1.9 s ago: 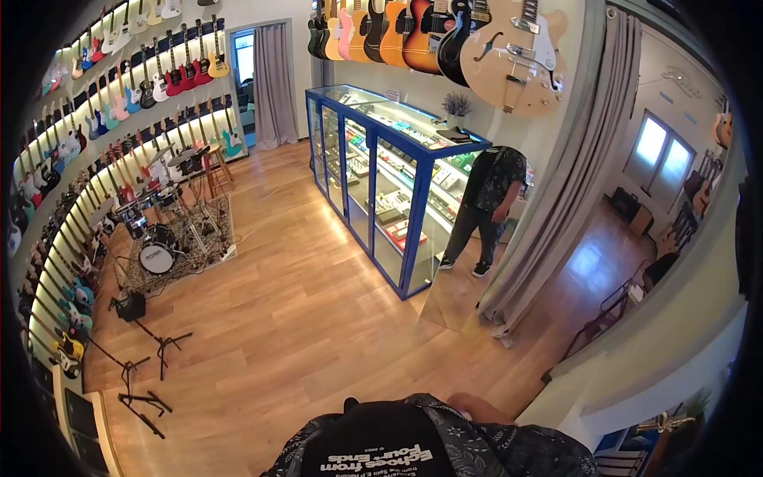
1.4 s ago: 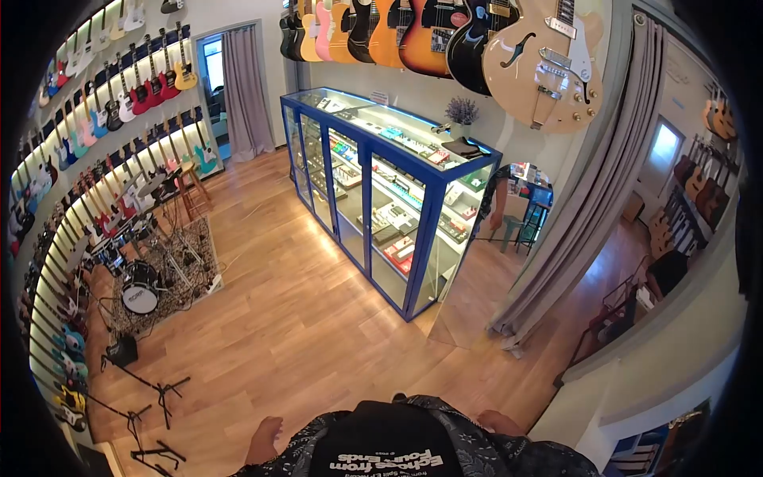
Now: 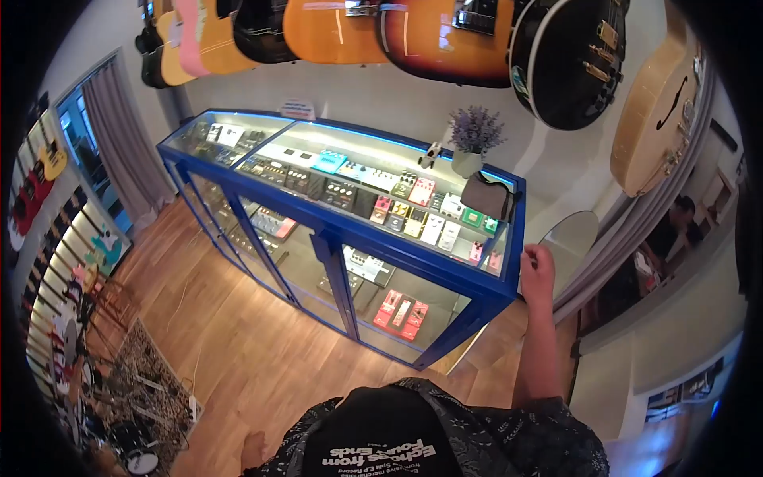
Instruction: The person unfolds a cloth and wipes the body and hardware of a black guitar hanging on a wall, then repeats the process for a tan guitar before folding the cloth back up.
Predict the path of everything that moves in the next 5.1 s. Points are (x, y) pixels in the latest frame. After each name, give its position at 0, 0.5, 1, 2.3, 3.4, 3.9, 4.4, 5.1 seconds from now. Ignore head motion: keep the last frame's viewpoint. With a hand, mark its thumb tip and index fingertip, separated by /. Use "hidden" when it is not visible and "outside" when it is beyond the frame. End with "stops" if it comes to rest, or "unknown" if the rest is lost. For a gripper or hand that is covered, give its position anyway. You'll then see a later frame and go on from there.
grey and yellow cleaning cloth: (486, 197) (479, 198) (471, 197) (473, 210) (427, 205) (421, 197) (422, 207) (422, 212)
left hand: (267, 431)/(266, 429) (326, 372)/(324, 370) (353, 276)/(366, 275) (448, 214)/(465, 195) (415, 194)/(425, 188) (417, 166)/(422, 162) (412, 185)/(416, 177) (415, 187)/(412, 179)
right hand: (521, 256)/(524, 249) (493, 184)/(495, 178) (481, 172)/(480, 171) (491, 201)/(496, 188) (432, 185)/(432, 164) (422, 182)/(423, 168) (424, 191)/(432, 179) (433, 193)/(439, 188)

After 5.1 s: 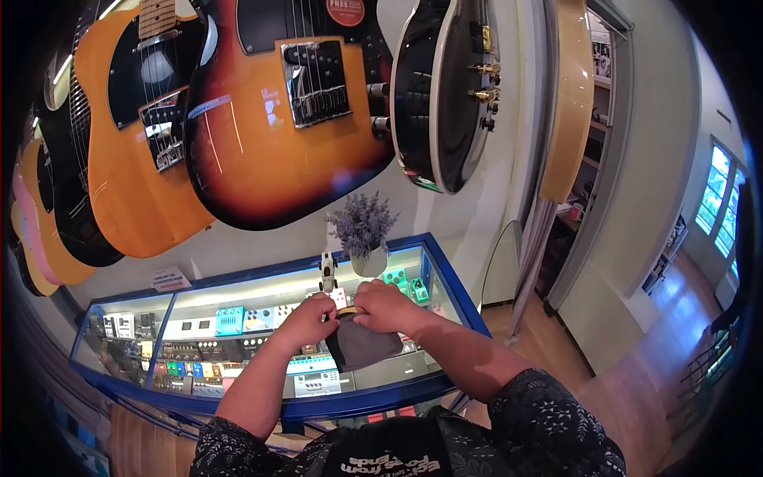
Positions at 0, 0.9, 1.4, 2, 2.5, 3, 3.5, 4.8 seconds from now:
grey and yellow cleaning cloth: (360, 342) (354, 324) (347, 314) (368, 301) (442, 342) (522, 289) (457, 209) (458, 164)
black guitar with gold hardware: (445, 89) (445, 89) (445, 89) (445, 89) (445, 89) (445, 89) (441, 76) (435, 39)
left hand: (337, 325)/(330, 320) (339, 304)/(343, 298) (356, 368)/(368, 366) (349, 342)/(361, 344) (365, 292)/(370, 283) (379, 134)/(365, 103) (431, 165)/(401, 122) (444, 167)/(394, 128)
right hand: (360, 320)/(362, 310) (366, 299)/(360, 290) (378, 281)/(369, 268) (410, 259)/(389, 233) (476, 283)/(458, 276) (502, 222)/(497, 205) (448, 204)/(444, 152) (456, 91)/(451, 50)

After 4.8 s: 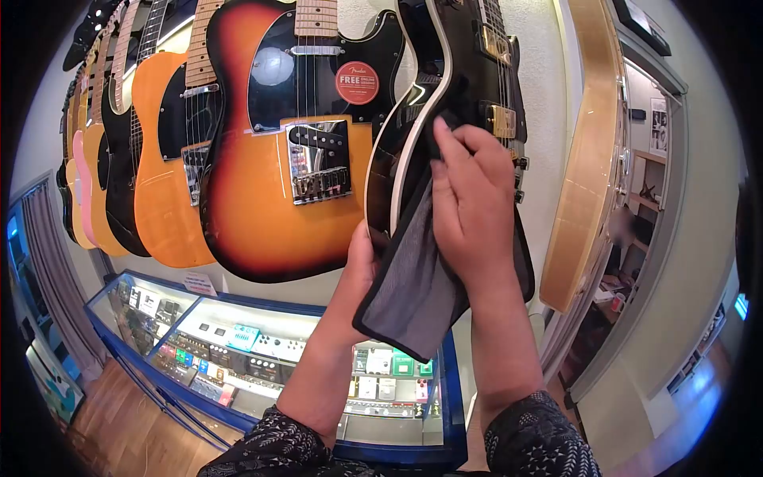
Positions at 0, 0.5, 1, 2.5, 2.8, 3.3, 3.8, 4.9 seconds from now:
grey and yellow cleaning cloth: (423, 268) (429, 245) (425, 263) (430, 274) (427, 280) (429, 276) (416, 304) (410, 333)
left hand: (417, 266)/(388, 215) (422, 280)/(394, 217) (419, 286)/(386, 210) (422, 280)/(384, 211) (416, 271)/(382, 210) (418, 273)/(386, 212) (410, 270)/(377, 205) (402, 268)/(375, 209)
right hand: (440, 187)/(432, 142) (454, 135)/(454, 98) (444, 147)/(446, 105) (440, 172)/(440, 128) (430, 181)/(428, 137) (439, 162)/(434, 126) (430, 198)/(425, 156) (406, 248)/(400, 211)

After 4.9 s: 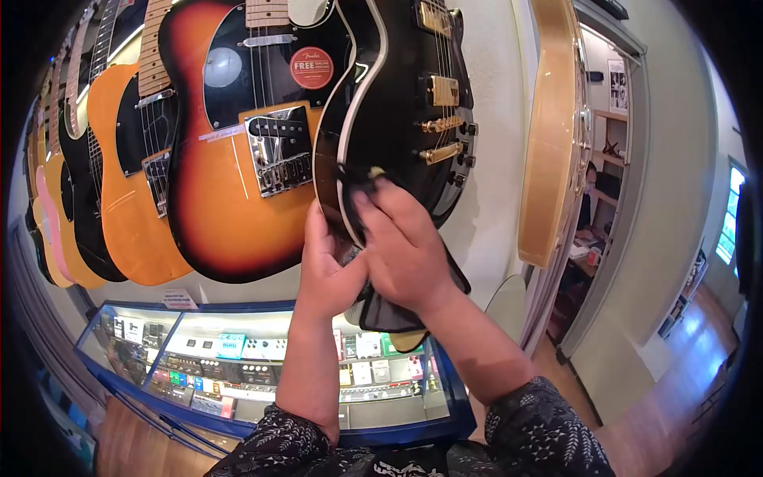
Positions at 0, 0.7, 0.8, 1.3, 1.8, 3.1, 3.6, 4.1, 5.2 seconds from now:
grey and yellow cleaning cloth: (397, 308) (425, 280) (416, 296) (408, 291) (419, 273) (419, 250) (414, 236) (409, 235) (405, 295)
black guitar with gold hardware: (399, 107) (402, 143) (404, 137) (401, 140) (400, 136) (392, 131) (391, 128) (394, 130) (389, 135)
right hand: (379, 224)/(369, 187) (426, 234)/(420, 204) (410, 249)/(400, 222) (394, 236)/(379, 205) (402, 206)/(391, 175) (390, 138)/(378, 110) (390, 111)/(378, 85) (389, 100)/(385, 76) (388, 209)/(373, 178)

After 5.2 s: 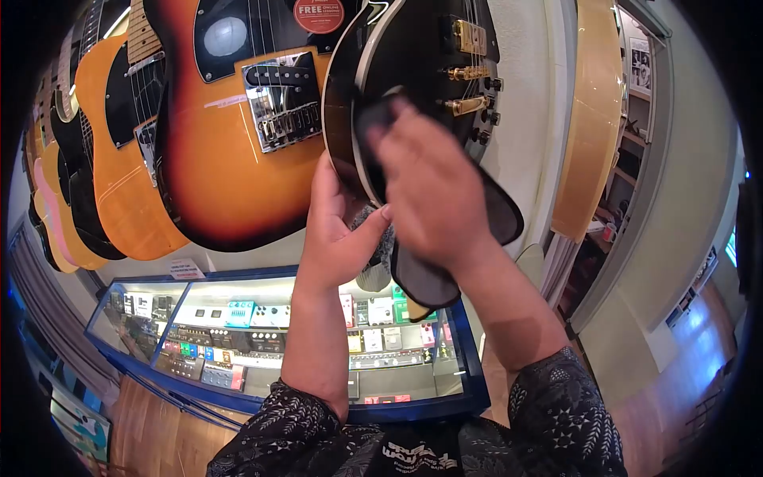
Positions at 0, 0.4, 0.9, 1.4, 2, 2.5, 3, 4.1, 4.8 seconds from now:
grey and yellow cleaning cloth: (429, 265) (433, 254) (426, 214) (436, 203) (422, 263) (444, 254) (446, 245) (481, 233) (462, 232)
left hand: (390, 208)/(354, 139) (392, 208)/(356, 140) (387, 204)/(352, 138) (396, 209)/(360, 138) (393, 208)/(357, 141) (395, 207)/(359, 139) (390, 206)/(353, 138) (402, 212)/(361, 140) (406, 214)/(369, 141)
right hand: (411, 164)/(393, 127) (413, 134)/(393, 102) (402, 88)/(382, 49) (421, 50)/(410, 25) (428, 191)/(415, 166) (450, 185)/(445, 163) (455, 182)/(450, 164) (492, 145)/(495, 134) (503, 148)/(500, 134)

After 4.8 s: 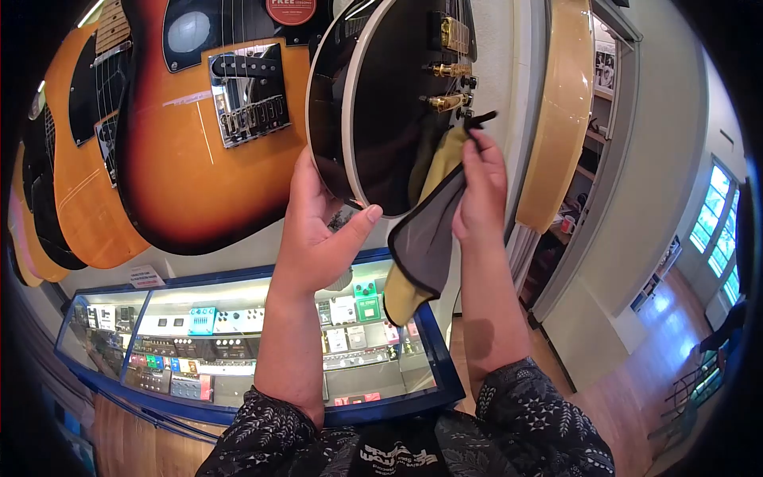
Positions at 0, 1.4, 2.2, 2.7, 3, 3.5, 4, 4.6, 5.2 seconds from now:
grey and yellow cleaning cloth: (427, 227) (428, 234) (414, 261) (398, 271) (394, 260) (404, 276) (417, 261) (449, 239) (442, 202)
black guitar with gold hardware: (390, 86) (393, 75) (386, 73) (381, 76) (378, 76) (371, 101) (365, 100) (369, 93) (369, 95)
left hand: (375, 209)/(336, 135) (370, 207)/(330, 133) (363, 202)/(326, 134) (362, 204)/(325, 133) (364, 204)/(329, 133) (361, 203)/(325, 132) (361, 204)/(322, 131) stops
right hand: (468, 143)/(465, 130) (441, 137)/(442, 120) (392, 159)/(390, 134) (398, 176)/(390, 149) (401, 211)/(396, 190) (410, 210)/(404, 196) (438, 205)/(432, 199) (487, 169)/(478, 159) (483, 126)/(469, 116)

